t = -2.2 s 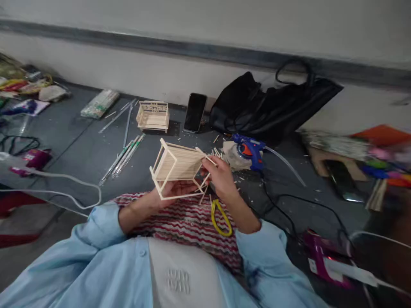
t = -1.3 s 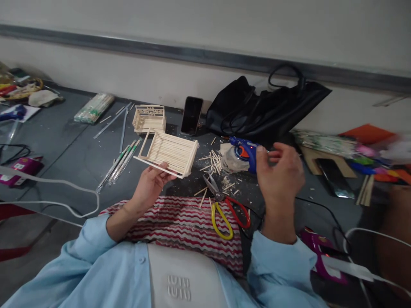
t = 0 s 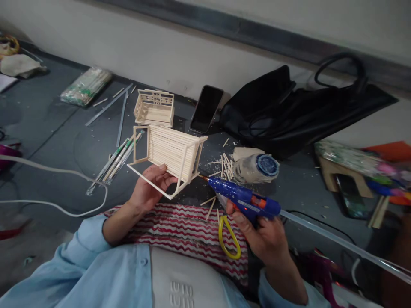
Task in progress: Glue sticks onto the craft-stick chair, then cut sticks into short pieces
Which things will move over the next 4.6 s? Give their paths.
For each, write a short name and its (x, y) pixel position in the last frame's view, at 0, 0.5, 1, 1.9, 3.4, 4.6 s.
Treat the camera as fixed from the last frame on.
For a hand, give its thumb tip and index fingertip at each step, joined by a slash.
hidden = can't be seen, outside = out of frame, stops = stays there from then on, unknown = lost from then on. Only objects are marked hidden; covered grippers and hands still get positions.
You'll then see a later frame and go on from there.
blue hot glue gun: (246, 201) (242, 199) (240, 200) (239, 203) (236, 204) (236, 206)
right hand: (234, 210)/(227, 207) (230, 211)/(226, 204) (230, 211)/(224, 205) (228, 212)/(224, 204) (227, 216)/(226, 198) (226, 215)/(225, 192)

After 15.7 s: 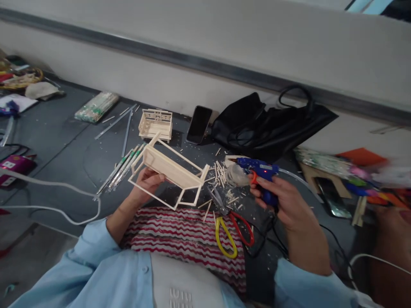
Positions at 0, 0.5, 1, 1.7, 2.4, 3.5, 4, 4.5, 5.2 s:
unfinished craft-stick chair: (170, 171) (174, 177) (162, 171) (164, 174) (162, 176) (159, 176) (159, 176) (151, 189) (170, 219)
blue hot glue gun: (258, 173) (260, 168) (265, 164) (256, 188) (239, 195) (240, 197) (241, 198) (252, 195) (241, 199)
left hand: (165, 177)/(165, 172) (167, 179)/(166, 170) (154, 173)/(154, 164) (155, 178)/(153, 167) (153, 179)/(152, 171) (148, 179)/(152, 168) (148, 180)/(147, 168) (142, 190)/(154, 172) (145, 207)/(166, 189)
right hand: (255, 178)/(253, 177) (257, 169)/(256, 174) (262, 172)/(262, 171) (253, 201)/(241, 193) (232, 205)/(226, 201) (231, 206)/(229, 202) (233, 209)/(230, 197) (244, 206)/(238, 202) (236, 212)/(233, 208)

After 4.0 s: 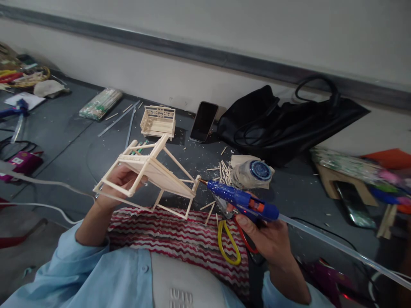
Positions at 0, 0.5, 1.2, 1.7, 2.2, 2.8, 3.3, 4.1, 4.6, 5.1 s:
unfinished craft-stick chair: (157, 176) (147, 191) (162, 228) (163, 229) (164, 230) (168, 237) (169, 237) (169, 243) (170, 238) (159, 219)
blue hot glue gun: (246, 204) (259, 201) (246, 205) (243, 204) (249, 200) (242, 201) (240, 201) (242, 203) (243, 202) (250, 196)
left hand: (146, 180)/(146, 167) (137, 192)/(151, 173) (138, 212)/(158, 194) (146, 215)/(164, 207) (150, 233)/(171, 217) (150, 239)/(172, 224) (155, 237)/(172, 222) (154, 246)/(176, 232) (156, 241)/(176, 228) (137, 204)/(159, 191)
right hand: (237, 215)/(233, 202) (249, 213)/(242, 208) (239, 220)/(236, 214) (237, 219)/(236, 212) (239, 213)/(236, 206) (238, 217)/(232, 205) (237, 216)/(232, 204) (240, 221)/(232, 205) (238, 217)/(231, 203) (243, 209)/(239, 208)

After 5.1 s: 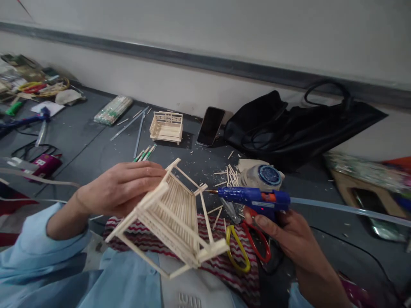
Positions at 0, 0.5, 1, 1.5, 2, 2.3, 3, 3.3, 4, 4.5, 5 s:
unfinished craft-stick chair: (170, 219) (149, 203) (167, 166) (168, 162) (171, 165) (170, 164) (176, 183) (171, 184) (180, 184) stops
blue hot glue gun: (258, 201) (267, 182) (267, 180) (270, 178) (268, 172) (267, 173) (270, 178) stops
left hand: (150, 204)/(170, 192) (131, 199)/(149, 179) (160, 171)/(163, 167) (159, 166)/(159, 166) (163, 166)/(162, 166) (163, 163)/(164, 161) (169, 176)/(176, 171) (166, 176)/(173, 172) (184, 173)/(186, 172) (157, 159)/(158, 161) (163, 173)/(166, 171)
right hand: (252, 213)/(248, 213) (259, 193)/(254, 191) (261, 187)/(261, 193) (266, 183)/(267, 189) (266, 179)/(275, 177) (271, 179)/(283, 181) (192, 170)/(196, 171) (214, 162)/(212, 169) (194, 169)/(195, 164) (202, 166)/(201, 170) (212, 160)/(211, 171)

